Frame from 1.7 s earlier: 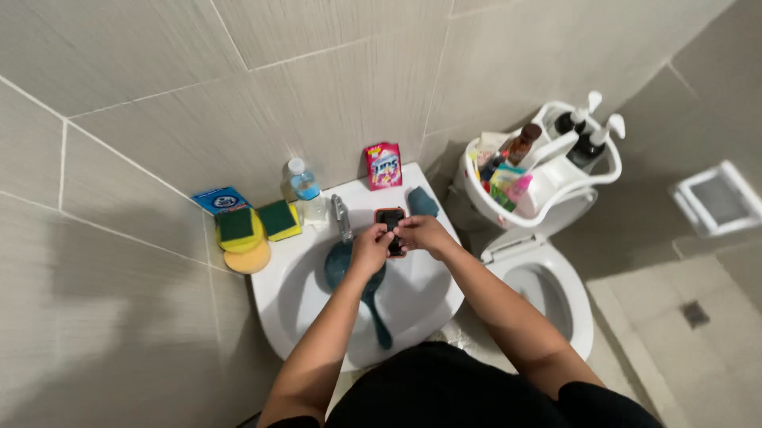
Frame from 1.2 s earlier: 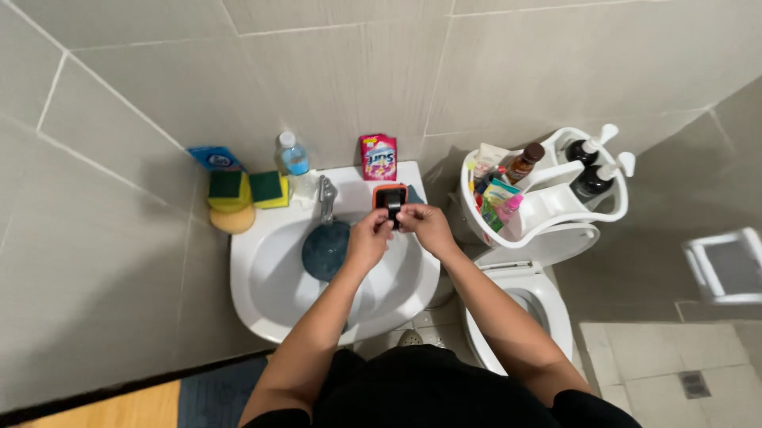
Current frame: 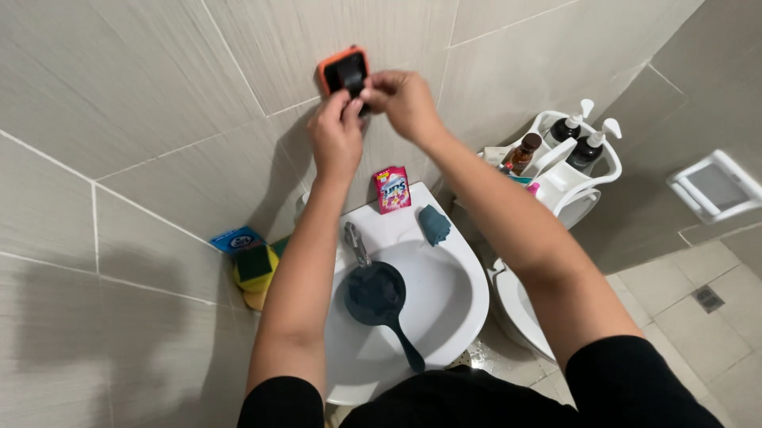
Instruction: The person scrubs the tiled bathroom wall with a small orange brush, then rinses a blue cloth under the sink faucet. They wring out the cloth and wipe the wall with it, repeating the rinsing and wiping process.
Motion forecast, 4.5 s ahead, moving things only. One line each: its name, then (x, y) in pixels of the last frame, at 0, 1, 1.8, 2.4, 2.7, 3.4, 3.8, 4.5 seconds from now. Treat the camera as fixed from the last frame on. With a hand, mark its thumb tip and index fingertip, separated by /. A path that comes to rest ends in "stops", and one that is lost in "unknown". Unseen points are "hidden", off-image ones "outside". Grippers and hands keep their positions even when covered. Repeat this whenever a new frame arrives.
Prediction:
small orange and black scrub brush: (346, 78) (368, 97) (451, 144) (482, 38) (474, 93) (471, 65) (498, 61) (519, 92)
left hand: (355, 101)/(355, 100) (376, 116)/(373, 110) (459, 156)/(455, 153) (484, 58)/(484, 56) (476, 109)/(471, 107) (471, 82)/(467, 77) (504, 76)/(499, 72) (518, 107)/(513, 104)
right hand: (361, 95)/(361, 91) (374, 114)/(377, 107) (461, 158)/(457, 153) (506, 79)/(494, 60) (486, 126)/(480, 111) (484, 99)/(480, 81) (510, 92)/(506, 76) (536, 113)/(526, 105)

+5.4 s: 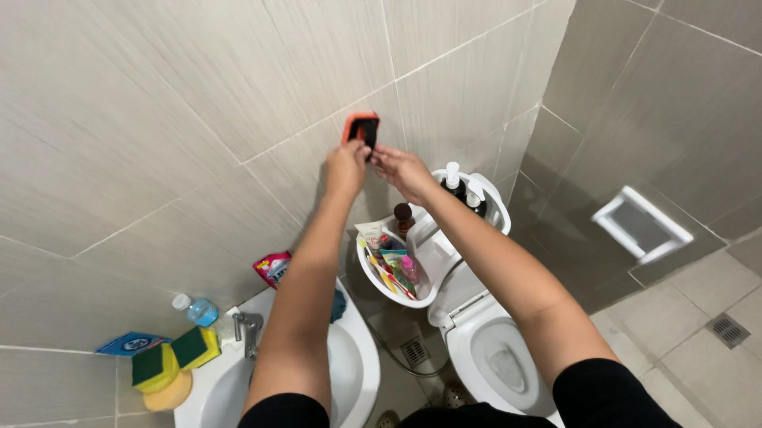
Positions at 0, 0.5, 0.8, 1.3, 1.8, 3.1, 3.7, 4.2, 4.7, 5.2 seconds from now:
small orange and black scrub brush: (361, 134) (380, 163) (384, 111) (417, 95) (427, 125) (442, 123) (470, 30) (501, 79) (486, 105) (510, 27)
left hand: (368, 149)/(365, 146) (386, 176)/(386, 173) (391, 124)/(389, 122) (425, 111)/(423, 109) (432, 140)/(430, 136) (446, 140)/(443, 137) (475, 46)/(474, 55) (503, 96)/(500, 94) (489, 122)/(487, 121) (515, 42)/(513, 43)
right hand: (379, 157)/(373, 146) (400, 165)/(391, 171) (417, 120)/(400, 122) (446, 108)/(431, 108) (448, 124)/(434, 133) (459, 127)/(449, 134) (495, 47)/(478, 45) (516, 88)/(506, 94) (501, 113)/(490, 118) (536, 38)/(520, 39)

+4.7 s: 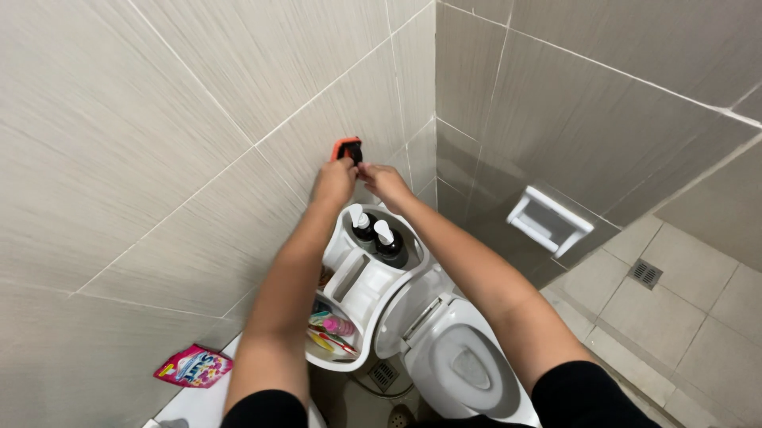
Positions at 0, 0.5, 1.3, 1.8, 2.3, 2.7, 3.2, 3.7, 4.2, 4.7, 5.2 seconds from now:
small orange and black scrub brush: (348, 153) (331, 80) (383, 146) (372, 74) (391, 58) (402, 117) (389, 82) (411, 55) (445, 102) (525, 89) (535, 61)
left hand: (355, 171)/(354, 169) (344, 95)/(344, 94) (391, 159)/(391, 156) (382, 92)/(379, 96) (401, 71)/(399, 78) (410, 128)/(408, 132) (396, 94)/(395, 98) (417, 70)/(418, 74) (438, 111)/(440, 114) (515, 89)/(515, 101) (520, 62)/(521, 70)
right hand: (364, 162)/(357, 165) (361, 91)/(349, 90) (400, 155)/(392, 157) (402, 92)/(386, 88) (416, 75)/(406, 72) (420, 133)/(411, 131) (420, 103)/(405, 99) (434, 73)/(420, 70) (459, 117)/(447, 113) (543, 94)/(528, 98) (539, 66)/(526, 70)

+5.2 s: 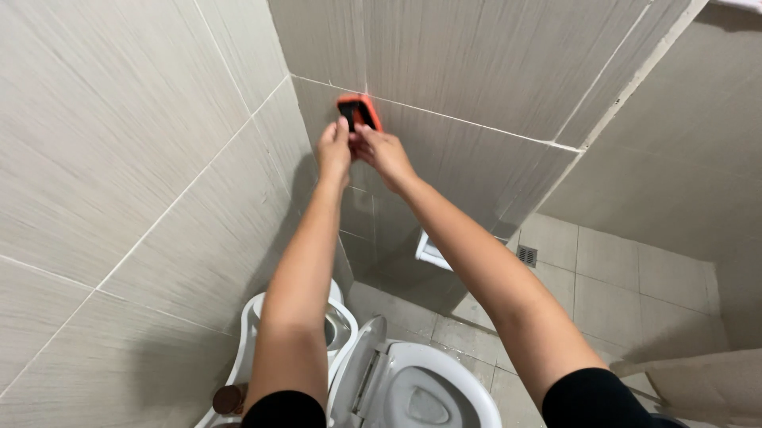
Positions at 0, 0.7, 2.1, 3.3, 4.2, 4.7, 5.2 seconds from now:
small orange and black scrub brush: (358, 117) (404, 159) (444, 160) (511, 116) (473, 193) (513, 116) (540, 146)
left hand: (347, 119)/(352, 124) (394, 164)/(397, 172) (431, 162)/(433, 168) (501, 129)/(497, 121) (468, 201)/(465, 197) (503, 121)/(498, 120) (532, 157)/(527, 157)
right hand: (360, 124)/(352, 128) (415, 173)/(402, 175) (457, 168)/(441, 168) (531, 141)/(508, 134) (481, 205)/(470, 204) (534, 133)/(512, 126) (557, 167)/(536, 163)

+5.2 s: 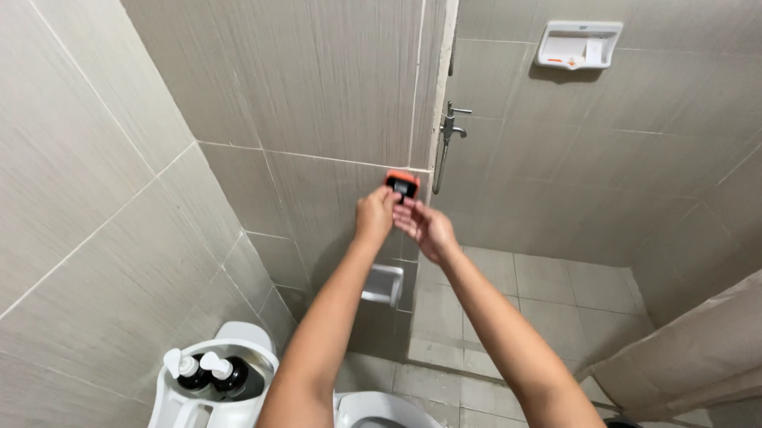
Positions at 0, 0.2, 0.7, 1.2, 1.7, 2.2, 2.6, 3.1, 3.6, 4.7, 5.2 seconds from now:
small orange and black scrub brush: (401, 187) (402, 217) (399, 229) (417, 164) (427, 235) (420, 254) (427, 259) (431, 249) (436, 255) (272, 415) outside
left hand: (398, 196)/(396, 197) (400, 224)/(398, 223) (396, 236)/(396, 240) (415, 169)/(413, 173) (426, 239)/(423, 240) (416, 262)/(415, 256) (418, 268)/(421, 259) (429, 264)/(424, 254) (433, 271)/(431, 261) outside/(268, 420) outside
right hand: (417, 202)/(402, 201) (415, 228)/(402, 230) (411, 238)/(399, 240) (438, 179)/(420, 177) (443, 245)/(429, 246) (431, 266)/(421, 265) (437, 275)/(427, 269) (449, 264)/(439, 259) (467, 268)/(452, 264) outside/(291, 417) outside

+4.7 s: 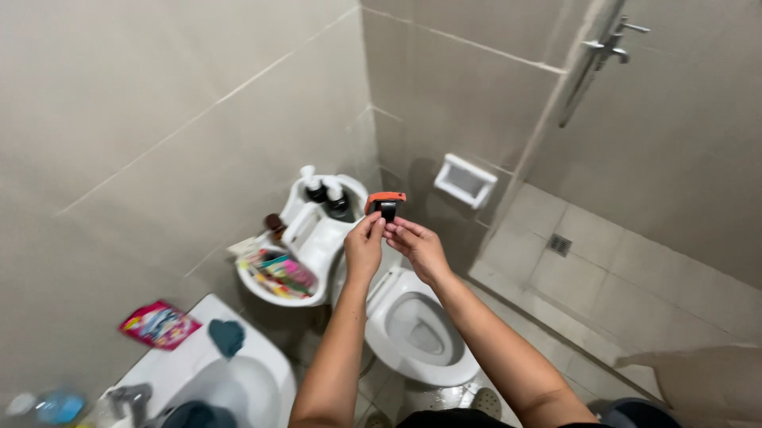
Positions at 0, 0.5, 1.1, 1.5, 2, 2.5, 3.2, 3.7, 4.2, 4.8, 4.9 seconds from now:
small orange and black scrub brush: (385, 208) (285, 241) (220, 288) (172, 336) (165, 363) (200, 361) (184, 346) (206, 370) (228, 394) stops
blue cloth: (226, 338) (226, 338) (226, 338) (226, 338) (226, 338) (226, 338) (226, 338) (196, 339) (180, 367) outside outside
left hand: (381, 220)/(380, 212) (268, 260)/(268, 251) (196, 315)/(196, 306) (140, 370)/(141, 361) (127, 397)/(130, 387) (159, 383)/(163, 376) (161, 357)/(165, 349) (171, 371)/(175, 363) (156, 386)/(151, 377) outside/(110, 423) outside
right hand: (396, 229)/(394, 219) (286, 262)/(284, 255) (214, 312)/(213, 304) (153, 371)/(154, 362) (119, 415)/(122, 403) (157, 394)/(158, 386) (200, 354)/(213, 336) (181, 354)/(193, 343) (149, 376)/(161, 372) (113, 419)/(124, 413) (110, 426)/(121, 419)

